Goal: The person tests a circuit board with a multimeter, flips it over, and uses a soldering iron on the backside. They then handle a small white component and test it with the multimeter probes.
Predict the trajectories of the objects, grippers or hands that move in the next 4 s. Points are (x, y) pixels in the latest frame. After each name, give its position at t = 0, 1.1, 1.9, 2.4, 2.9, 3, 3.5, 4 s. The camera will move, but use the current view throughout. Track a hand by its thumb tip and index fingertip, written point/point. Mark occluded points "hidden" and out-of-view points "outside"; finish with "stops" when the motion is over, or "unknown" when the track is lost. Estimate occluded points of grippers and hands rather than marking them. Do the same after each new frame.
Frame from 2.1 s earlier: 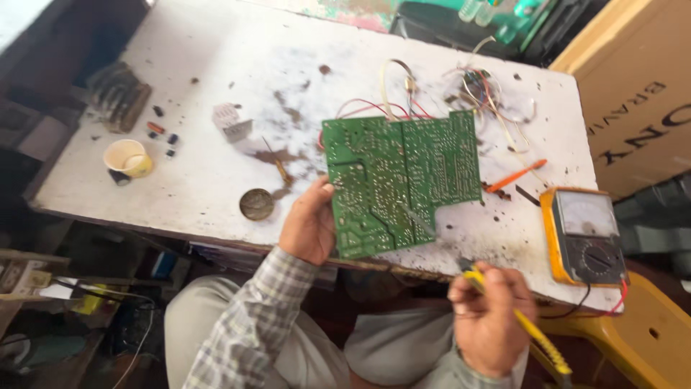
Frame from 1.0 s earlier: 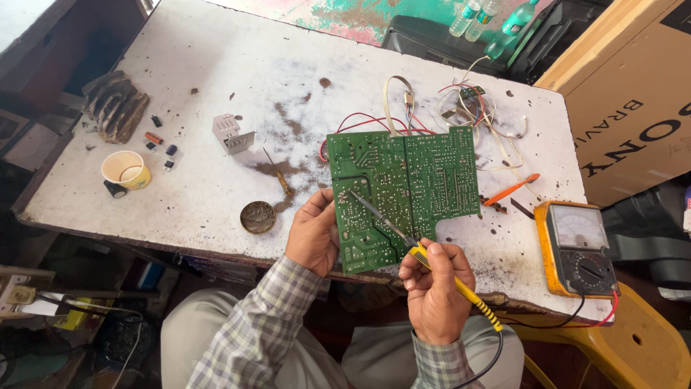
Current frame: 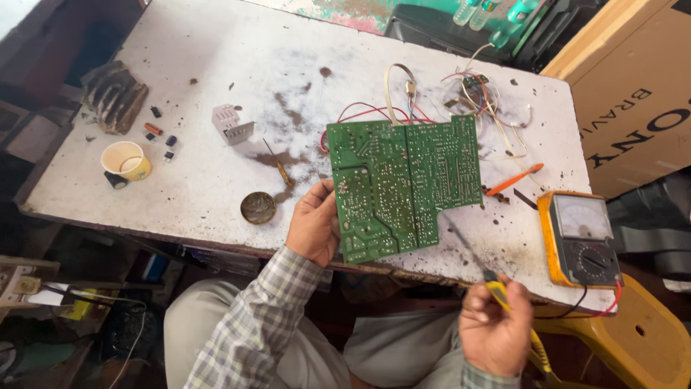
yellow soldering iron: (501, 294) (461, 289) (417, 266) (422, 256) (427, 253) (427, 253) (484, 283) (518, 320)
left hand: (338, 187)/(344, 186) (321, 183)/(335, 181) (328, 188)/(339, 188) (328, 188)/(339, 186) (327, 188)/(337, 183) (328, 187)/(337, 183) (327, 188)/(337, 184) (319, 185)/(334, 183)
right hand: (518, 286)/(503, 279) (461, 290)/(459, 278) (406, 259)/(405, 243) (418, 252)/(413, 239) (429, 248)/(422, 235) (430, 247)/(422, 236) (498, 278)/(486, 268) (534, 323)/(524, 312)

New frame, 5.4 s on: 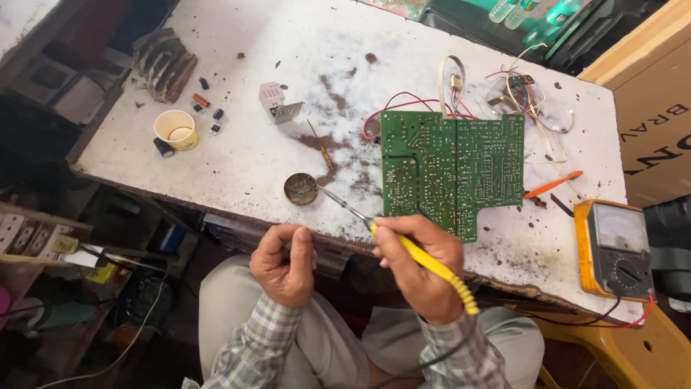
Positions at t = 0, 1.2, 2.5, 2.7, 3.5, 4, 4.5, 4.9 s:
yellow soldering iron: (397, 240) (532, 272) (525, 212) (526, 212) (523, 213) (523, 215) (558, 292) (547, 344)
left hand: (304, 231)/(308, 234) (372, 187)/(354, 155) (373, 175)/(367, 140) (374, 175)/(368, 139) (373, 176)/(369, 141) (372, 176)/(366, 141) (369, 177)/(362, 141) (367, 177)/(359, 143)
right hand: (384, 233)/(379, 222) (553, 272)/(539, 263) (521, 205)/(517, 195) (522, 205)/(519, 195) (522, 206)/(517, 196) (526, 207)/(520, 199) (573, 288)/(563, 280) (562, 349)/(555, 335)

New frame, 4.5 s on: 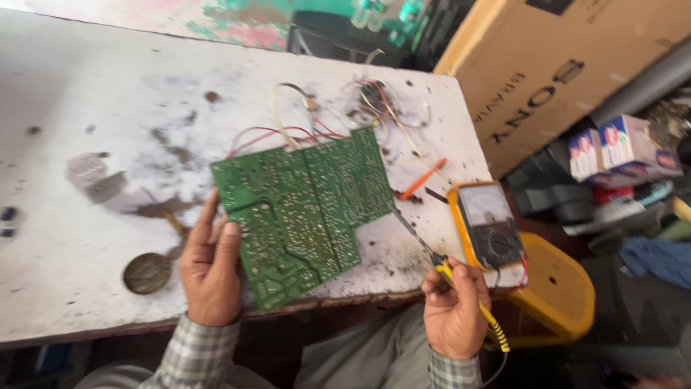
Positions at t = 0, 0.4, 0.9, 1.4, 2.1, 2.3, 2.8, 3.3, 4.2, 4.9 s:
yellow soldering iron: (453, 277) (467, 321) (464, 283) (435, 239) (457, 249) (459, 258) (450, 261) (439, 254) (431, 243) (432, 243)
left hand: (232, 227)/(217, 190) (225, 231)/(210, 195) (234, 233)/(214, 192) (221, 232)/(215, 197) (215, 234)/(219, 205) (215, 233)/(224, 213) (217, 232)/(230, 217) stops
right hand: (463, 270)/(454, 264) (478, 321)/(471, 310) (475, 281)/(466, 272) (432, 232)/(429, 222) (456, 243)/(453, 233) (459, 251)/(456, 240) (447, 254)/(444, 243) (432, 247)/(429, 235) (423, 238)/(422, 226) (424, 237)/(423, 225)

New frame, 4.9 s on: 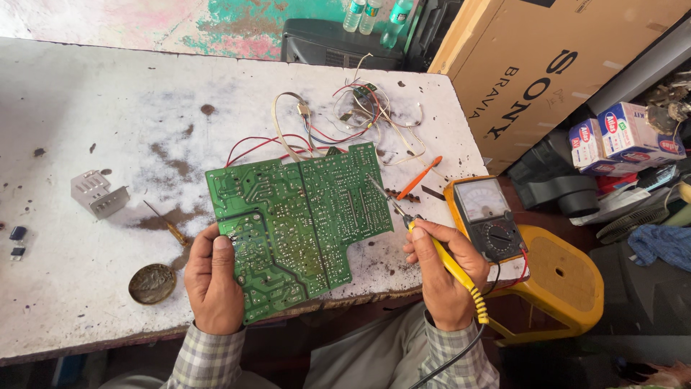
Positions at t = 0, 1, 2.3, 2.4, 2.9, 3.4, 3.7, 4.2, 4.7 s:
yellow soldering iron: (428, 240) (427, 241) (477, 320) (473, 316) (458, 295) (306, 371) outside outside outside
left hand: (221, 240)/(234, 225) (220, 242)/(231, 226) (210, 235)/(214, 222) (217, 232)/(222, 222) (230, 229)/(241, 210) (225, 361)/(243, 345) outside outside outside
right hand: (420, 234)/(418, 223) (425, 231)/(421, 225) (491, 320)/(480, 310) (487, 315)/(476, 305) (477, 289)/(463, 287) (304, 353)/(307, 329) outside outside outside

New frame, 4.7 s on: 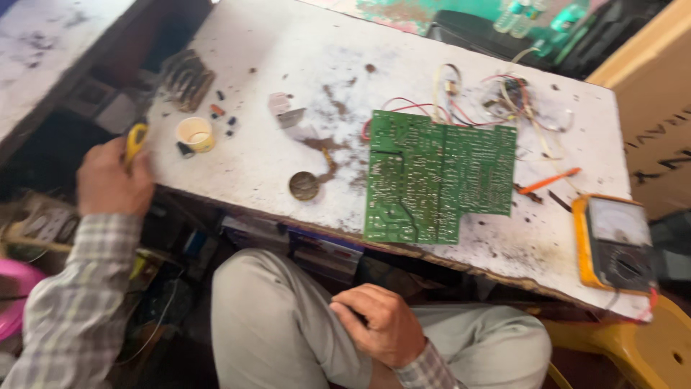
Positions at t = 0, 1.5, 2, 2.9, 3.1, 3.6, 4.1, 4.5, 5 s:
white metal heat sink with chip: (286, 111) (323, 154) (369, 235) (230, 273) (232, 276) (231, 275) (231, 275) (235, 275) (239, 277)
left hand: (147, 144)/(130, 135) (332, 172)/(348, 166) (349, 260)/(349, 243) (203, 309)/(217, 307) (205, 314)/(220, 307) (203, 318)/(220, 307) (205, 319)/(222, 306) (211, 315)/(224, 305) (217, 315)/(228, 308)
right hand: (335, 307)/(339, 302) (430, 269)/(454, 240) (400, 223)/(412, 200) (320, 233)/(340, 212) (324, 231)/(340, 211) (343, 300)/(341, 269) (418, 260)/(416, 257) (430, 254)/(431, 249) (376, 231)/(384, 219)

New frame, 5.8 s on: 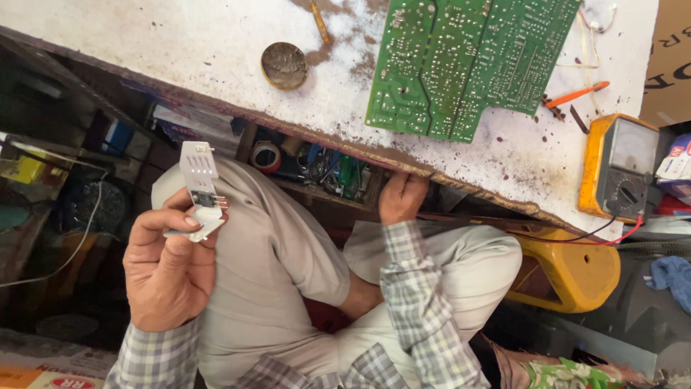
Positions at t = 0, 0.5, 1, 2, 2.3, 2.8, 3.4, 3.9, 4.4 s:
white metal heat sink with chip: (201, 191) (200, 191) (207, 190) (304, 198) (314, 204) (332, 214) (338, 206) (349, 212) (355, 230)
dark metal pliers: hidden (420, 198) (373, 214) (340, 189) (350, 209) (367, 246) (390, 250) (395, 264) (382, 235)
left hand: (180, 240)/(189, 231) (174, 238)/(186, 230) (186, 238)/(192, 225) (301, 235)/(287, 186) (307, 242)/(298, 188) (329, 247)/(326, 209) (338, 235)/(332, 200) (356, 247)/(345, 211) (365, 264)/(347, 206)
right hand: (407, 151)/(396, 146) (438, 202)/(407, 172) (385, 218)/(363, 212) (319, 182)/(313, 180) (320, 115)/(333, 89) (369, 221)/(347, 218) (398, 262)/(397, 225) (399, 243)/(383, 237) (375, 248)/(369, 234)

